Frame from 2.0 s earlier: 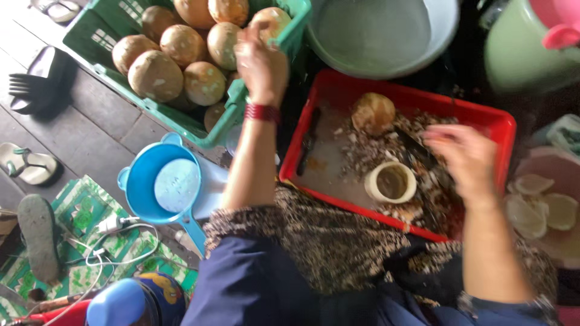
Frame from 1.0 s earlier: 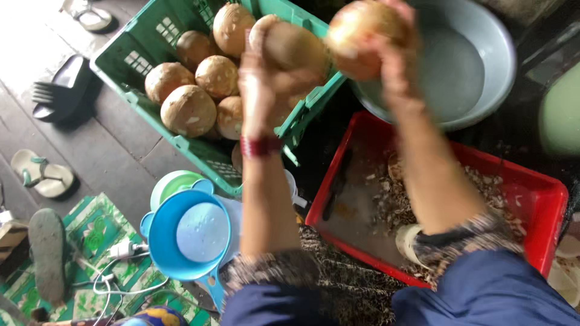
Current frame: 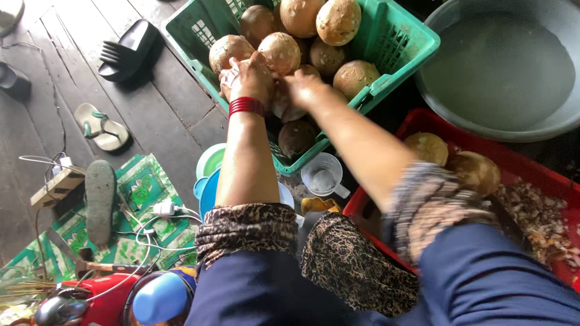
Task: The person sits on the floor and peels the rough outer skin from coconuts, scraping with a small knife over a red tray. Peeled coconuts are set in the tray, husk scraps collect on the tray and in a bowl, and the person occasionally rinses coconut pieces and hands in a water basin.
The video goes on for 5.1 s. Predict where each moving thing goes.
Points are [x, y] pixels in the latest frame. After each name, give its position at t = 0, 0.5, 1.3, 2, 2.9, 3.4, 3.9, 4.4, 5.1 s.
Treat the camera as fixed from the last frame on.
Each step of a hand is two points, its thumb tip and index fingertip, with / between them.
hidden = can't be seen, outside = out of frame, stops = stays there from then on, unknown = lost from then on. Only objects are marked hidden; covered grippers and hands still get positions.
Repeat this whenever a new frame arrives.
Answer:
large tan coconut with white patches: [234, 86] [312, 43] [402, 205] [467, 249] [491, 268] [490, 271] [485, 270] [486, 266] [496, 277]
orange-tan coconut with white spots: [287, 102] [375, 50] [534, 202] stops
dark-bladed knife: [505, 233] [505, 233] [505, 233] [500, 235] [496, 225] [501, 222] [495, 239] [502, 253] [450, 256]
left hand: [267, 69]/[261, 52] [332, 68]/[295, 16] [417, 205]/[381, 172] [453, 268]/[448, 209] [472, 294]/[477, 234] [479, 297]/[489, 236] [475, 302]/[473, 229] [479, 296]/[480, 228] [488, 312]/[495, 238]
right hand: [265, 89]/[270, 69] [359, 68]/[370, 61] [535, 261]/[533, 253] [497, 280]/[514, 261] [525, 282]/[525, 244] [518, 278]/[524, 263] [517, 283]/[527, 262] [510, 294]/[553, 265] [482, 301]/[527, 269]

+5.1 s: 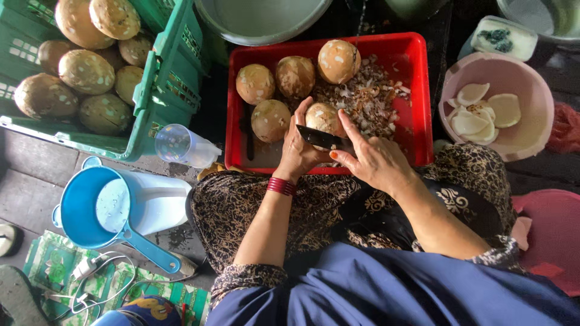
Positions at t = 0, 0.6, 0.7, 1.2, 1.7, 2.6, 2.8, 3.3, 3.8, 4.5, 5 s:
dark-bladed knife: [330, 141] [324, 130] [323, 128] [323, 124] [322, 125] [339, 118] [323, 126] [347, 118] [319, 128] [317, 123] [318, 117]
left hand: [342, 155]/[309, 98] [344, 153]/[310, 100] [346, 148]/[310, 97] [343, 151]/[308, 96] [338, 148]/[306, 96] [337, 151]/[302, 98] [334, 141]/[304, 97] [333, 156]/[295, 103] [335, 148]/[296, 96] [331, 145]/[305, 101] [332, 144]/[304, 97]
right hand: [336, 150]/[348, 106] [330, 141]/[346, 108] [329, 138]/[346, 111] [327, 129]/[341, 101] [330, 132]/[342, 100] [337, 123]/[344, 95] [336, 125]/[350, 110] [345, 111]/[332, 116] [325, 137]/[340, 99] [324, 130]/[337, 101] [323, 123]/[337, 97]

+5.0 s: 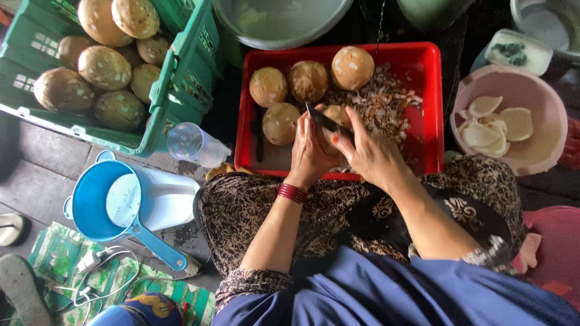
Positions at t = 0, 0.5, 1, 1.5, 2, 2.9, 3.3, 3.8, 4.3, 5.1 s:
large tan coconut with white patches: [334, 124] [335, 129] [331, 122] [334, 126] [326, 126] [329, 129] [329, 129] [336, 130] [341, 135] [335, 136]
dark-bladed knife: [332, 125] [350, 97] [330, 130] [341, 96] [364, 118] [384, 93] stops
small metal peeler: hidden hidden hidden hidden hidden hidden hidden [315, 141] [352, 98] [353, 100]
left hand: [345, 153]/[320, 106] [345, 156]/[327, 106] [349, 147]/[319, 104] [351, 149]/[319, 104] [342, 153]/[310, 104] [344, 154]/[312, 109] [348, 154]/[314, 106] [354, 149]/[336, 111] [354, 160]/[331, 120] [353, 152]/[326, 112]
right hand: [337, 132]/[352, 107] [351, 111]/[364, 115] [334, 138]/[350, 101] [348, 112]/[353, 119] [353, 120]/[350, 109] [381, 146]/[377, 123] [366, 139]/[366, 125] [343, 133]/[344, 137] [349, 118]/[347, 126] [363, 116]/[348, 114]

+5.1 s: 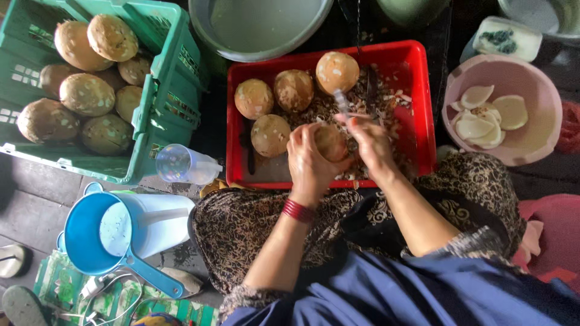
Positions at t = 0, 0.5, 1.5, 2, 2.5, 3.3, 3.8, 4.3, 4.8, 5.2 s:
small metal peeler: [343, 106] [340, 103] [328, 105] [335, 113] [365, 148] [365, 148] [365, 148] [365, 148] [353, 143] [348, 98]
left hand: [349, 158]/[317, 121] [347, 159]/[318, 125] [343, 154]/[320, 119] [340, 157]/[323, 117] [339, 155]/[321, 114] [333, 155]/[317, 114] [336, 155]/[319, 114] [340, 155]/[321, 115] [343, 162]/[317, 114] [341, 154]/[307, 111]
right hand: [355, 120]/[341, 119] [343, 118]/[340, 130] [333, 123]/[330, 122] [340, 117]/[345, 107] [525, 197]/[522, 207] [552, 225]/[541, 251] [548, 191]/[544, 225] [395, 112]/[391, 110] [364, 138]/[364, 116] [354, 118]/[346, 114]

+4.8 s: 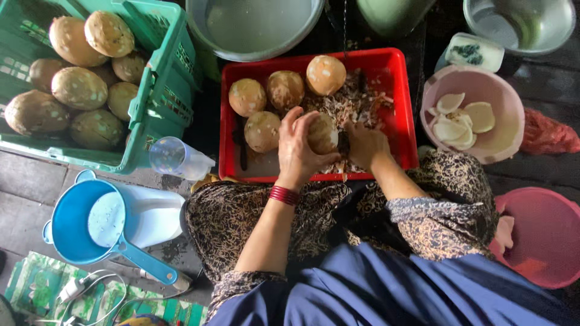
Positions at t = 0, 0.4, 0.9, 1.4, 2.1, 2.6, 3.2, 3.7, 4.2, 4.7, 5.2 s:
large tan coconut with white patches: [321, 133] [318, 131] [313, 128] [313, 130] [314, 133] [316, 134] [310, 133] [304, 135] stops
small metal peeler: [344, 142] [340, 98] [323, 109] [319, 111] [314, 103] [311, 105] [307, 107] [292, 114] [352, 61] [292, 74] [389, 28]
left hand: [336, 157]/[313, 112] [335, 150]/[302, 110] [335, 147]/[298, 108] [332, 147]/[300, 111] [330, 156]/[304, 116] [323, 153]/[306, 115] [325, 149]/[305, 115] [326, 147]/[309, 110] [377, 161]/[364, 137] [466, 215]/[468, 209] [402, 249]/[401, 237]
right hand: [354, 139]/[354, 118] [345, 118]/[337, 115] [333, 126]/[331, 129] [329, 119]/[320, 115] [322, 122]/[319, 127] [327, 126]/[320, 130] [320, 121]/[321, 135] [319, 118]/[315, 117] [352, 55]/[338, 62] [318, 42]/[320, 46] outside

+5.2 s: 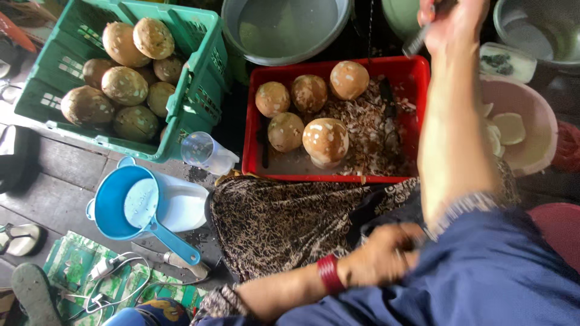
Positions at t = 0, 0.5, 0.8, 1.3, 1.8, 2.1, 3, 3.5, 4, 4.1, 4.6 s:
large tan coconut with white patches: [325, 140] [326, 138] [329, 139] [328, 139] [328, 140] [328, 141] [335, 143] [337, 141] [336, 146] [330, 145] [334, 140]
small metal peeler: [421, 36] [317, 119] [336, 118] [333, 118] [321, 132] [320, 123] [342, 108] [340, 108] [338, 112] [322, 136] [339, 120]
left hand: [425, 257]/[424, 245] [345, 146]/[322, 114] [344, 151]/[322, 124] [348, 153]/[326, 120] [346, 157]/[326, 121] [347, 163]/[329, 126] [343, 166]/[331, 126] [345, 165]/[334, 125] [350, 165]/[331, 128] [352, 161]/[333, 126] [352, 160]/[332, 122]
right hand: outside/[430, 2] [346, 125]/[342, 126] [338, 131]/[333, 130] [343, 127]/[339, 130] [344, 128]/[339, 129] [341, 130]/[338, 132] [343, 123]/[338, 127] [340, 130]/[332, 133] [341, 128]/[337, 126] stops

